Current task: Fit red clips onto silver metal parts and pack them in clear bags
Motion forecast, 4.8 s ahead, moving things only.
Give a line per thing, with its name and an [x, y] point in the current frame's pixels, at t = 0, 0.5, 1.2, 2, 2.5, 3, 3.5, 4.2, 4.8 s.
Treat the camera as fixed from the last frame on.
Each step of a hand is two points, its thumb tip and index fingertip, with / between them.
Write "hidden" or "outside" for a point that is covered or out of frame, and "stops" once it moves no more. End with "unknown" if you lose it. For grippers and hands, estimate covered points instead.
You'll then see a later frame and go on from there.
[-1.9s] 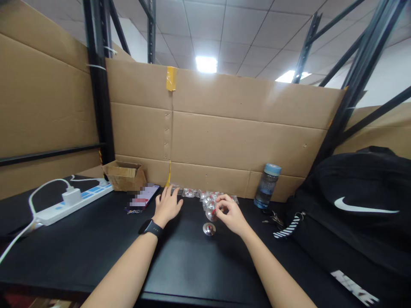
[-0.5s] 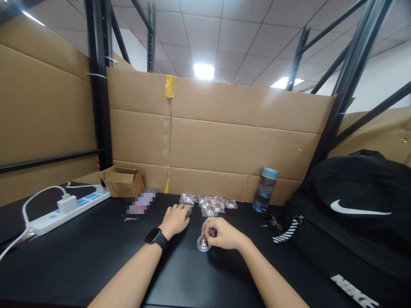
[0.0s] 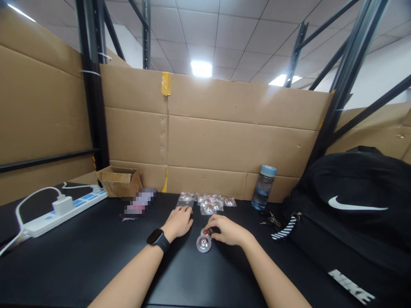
silver metal disc: [204, 244] [204, 244] [204, 250] [200, 202] [202, 204] [204, 206] [203, 205] [210, 225] [213, 228]
silver metal disc: [207, 233] [207, 236] [215, 230] [210, 204] [209, 206] [208, 209] [208, 207] [211, 225] [212, 226]
clear plastic bag: [185, 205] [198, 215] [203, 223] [203, 223] [203, 223] [203, 223] [202, 219] [203, 227] [204, 230]
left hand: [192, 220]/[193, 216] [207, 230]/[206, 232] [206, 250]/[208, 250] [202, 207]/[201, 200] [204, 207]/[203, 201] [204, 209]/[204, 205] [202, 231]/[199, 219] [197, 219]/[196, 225] [194, 225]/[204, 223]
right hand: [213, 237]/[203, 232] [211, 247]/[206, 242] [220, 227]/[212, 231] [215, 205]/[215, 207] [209, 207]/[209, 210] [210, 209]/[206, 202] [210, 211]/[209, 200] [202, 232]/[199, 222] [210, 237]/[205, 224]

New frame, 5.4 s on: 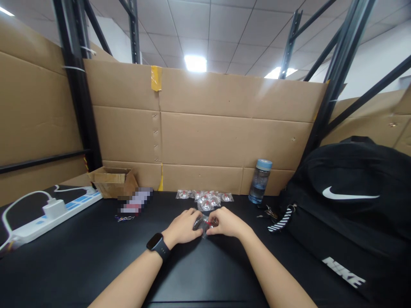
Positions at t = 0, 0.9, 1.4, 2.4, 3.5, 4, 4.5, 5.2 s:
clear plastic bag: [202, 225] [202, 220] [203, 221] [200, 216] [201, 224] [203, 222] [198, 224] [202, 215]
left hand: [202, 231]/[203, 218] [198, 223]/[200, 221] [197, 220]/[197, 222] [201, 233]/[210, 219] [199, 230]/[206, 219] [198, 232]/[207, 212] [186, 223]/[202, 218] [197, 217]/[200, 209]
right hand: [208, 235]/[209, 227] [209, 224]/[205, 225] [206, 226]/[202, 223] [203, 223]/[200, 210] [201, 227]/[200, 217] [207, 215]/[204, 209] [210, 226]/[204, 219] [206, 217]/[205, 213]

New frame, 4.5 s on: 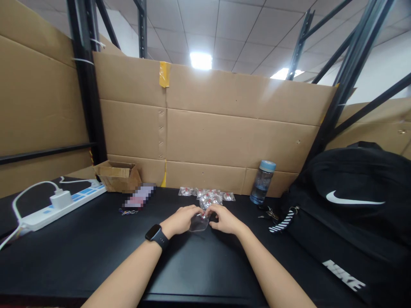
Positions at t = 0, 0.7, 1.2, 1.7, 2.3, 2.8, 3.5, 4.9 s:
clear plastic bag: [200, 222] [204, 212] [203, 216] [205, 210] [204, 205] [203, 202] [203, 202] [204, 211]
left hand: [188, 220]/[205, 215] [199, 214]/[202, 207] [202, 222]/[204, 216] [197, 215]/[203, 201] [205, 219]/[208, 208] [197, 218]/[197, 200] [194, 219]/[192, 206] [198, 213]/[204, 206]
right hand: [212, 224]/[206, 217] [208, 215]/[207, 211] [208, 220]/[204, 214] [210, 216]/[206, 205] [212, 213]/[206, 208] [212, 222]/[213, 203] [212, 227]/[216, 209] [208, 216]/[206, 207]

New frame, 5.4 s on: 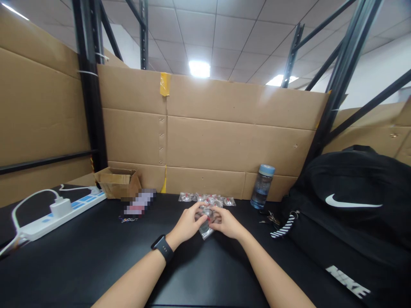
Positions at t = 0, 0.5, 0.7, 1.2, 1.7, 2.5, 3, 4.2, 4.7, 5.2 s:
silver metal disc: hidden hidden hidden hidden hidden hidden hidden [208, 228] [207, 223] [207, 210]
clear plastic bag: [205, 222] [204, 208] [205, 205] [206, 211] [207, 215] [195, 209] [205, 225] [171, 201] stops
left hand: [207, 216]/[209, 206] [198, 202]/[195, 197] [197, 201]/[194, 196] [202, 206]/[200, 200] [207, 214]/[203, 209] [194, 204]/[189, 194] [201, 209]/[201, 202] [182, 211]/[179, 206] [187, 207]/[191, 204] [209, 219]/[205, 216]
right hand: [210, 227]/[207, 212] [215, 211]/[218, 207] [214, 207]/[220, 208] [211, 212]/[209, 208] [209, 216]/[208, 214] [215, 218]/[215, 216] [210, 219]/[209, 215] [209, 239]/[203, 225] [206, 229]/[202, 214] [206, 220]/[206, 209]

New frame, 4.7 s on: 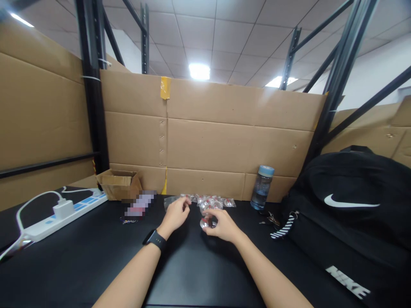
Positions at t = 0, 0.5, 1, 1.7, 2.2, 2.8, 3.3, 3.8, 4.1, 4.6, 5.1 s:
silver metal disc: [211, 229] [211, 229] [211, 229] [214, 226] [222, 211] [229, 221] hidden hidden hidden hidden hidden
silver metal disc: [207, 223] [207, 211] [227, 217] hidden hidden hidden hidden hidden hidden hidden hidden
clear plastic bag: hidden hidden hidden hidden [208, 209] [208, 209] [208, 209] [208, 222] [208, 224] [213, 230] [209, 211]
small red clips: hidden [205, 216] [192, 221] [197, 219] [200, 218] [193, 226] [189, 226] [190, 223] hidden hidden hidden
left hand: [187, 208]/[191, 205] [209, 220]/[206, 216] [189, 226]/[197, 220] [209, 230]/[209, 233] [198, 220]/[203, 220] [189, 227]/[195, 225] [183, 228]/[193, 227] [189, 227]/[193, 224] [205, 226]/[211, 221] [207, 227]/[208, 223] [205, 212]/[205, 211]
right hand: [207, 229]/[203, 214] [206, 220]/[206, 210] [228, 223]/[225, 219] [210, 240]/[206, 226] [218, 222]/[216, 209] [228, 227]/[225, 223] [204, 220]/[204, 207] [216, 228]/[204, 218] [214, 221]/[206, 219] [216, 216]/[215, 216] [216, 208]/[216, 198]

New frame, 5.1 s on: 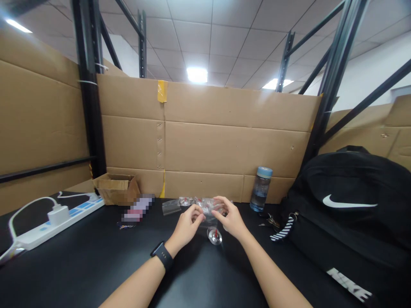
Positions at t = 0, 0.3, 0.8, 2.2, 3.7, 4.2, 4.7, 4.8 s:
clear plastic bag: [207, 214] [208, 227] [183, 208] [169, 209] stops
silver metal disc with red clip: [215, 237] [215, 237] [214, 237] [223, 227] [220, 232] stops
silver metal disc: hidden hidden hidden hidden [209, 213] [229, 223] stops
small red clips: hidden hidden [184, 233] hidden hidden [192, 231] stops
left hand: [204, 215]/[203, 214] [205, 217]/[201, 206] [177, 202]/[181, 203] [194, 216]/[197, 217] [201, 223]/[205, 223] [191, 232]/[197, 225] [191, 234]/[198, 234] [189, 236]/[197, 235]
right hand: [214, 211]/[214, 201] [213, 211]/[211, 212] [212, 237]/[207, 219] [223, 238]/[218, 224] [208, 222]/[209, 214] [229, 232]/[226, 225] stops

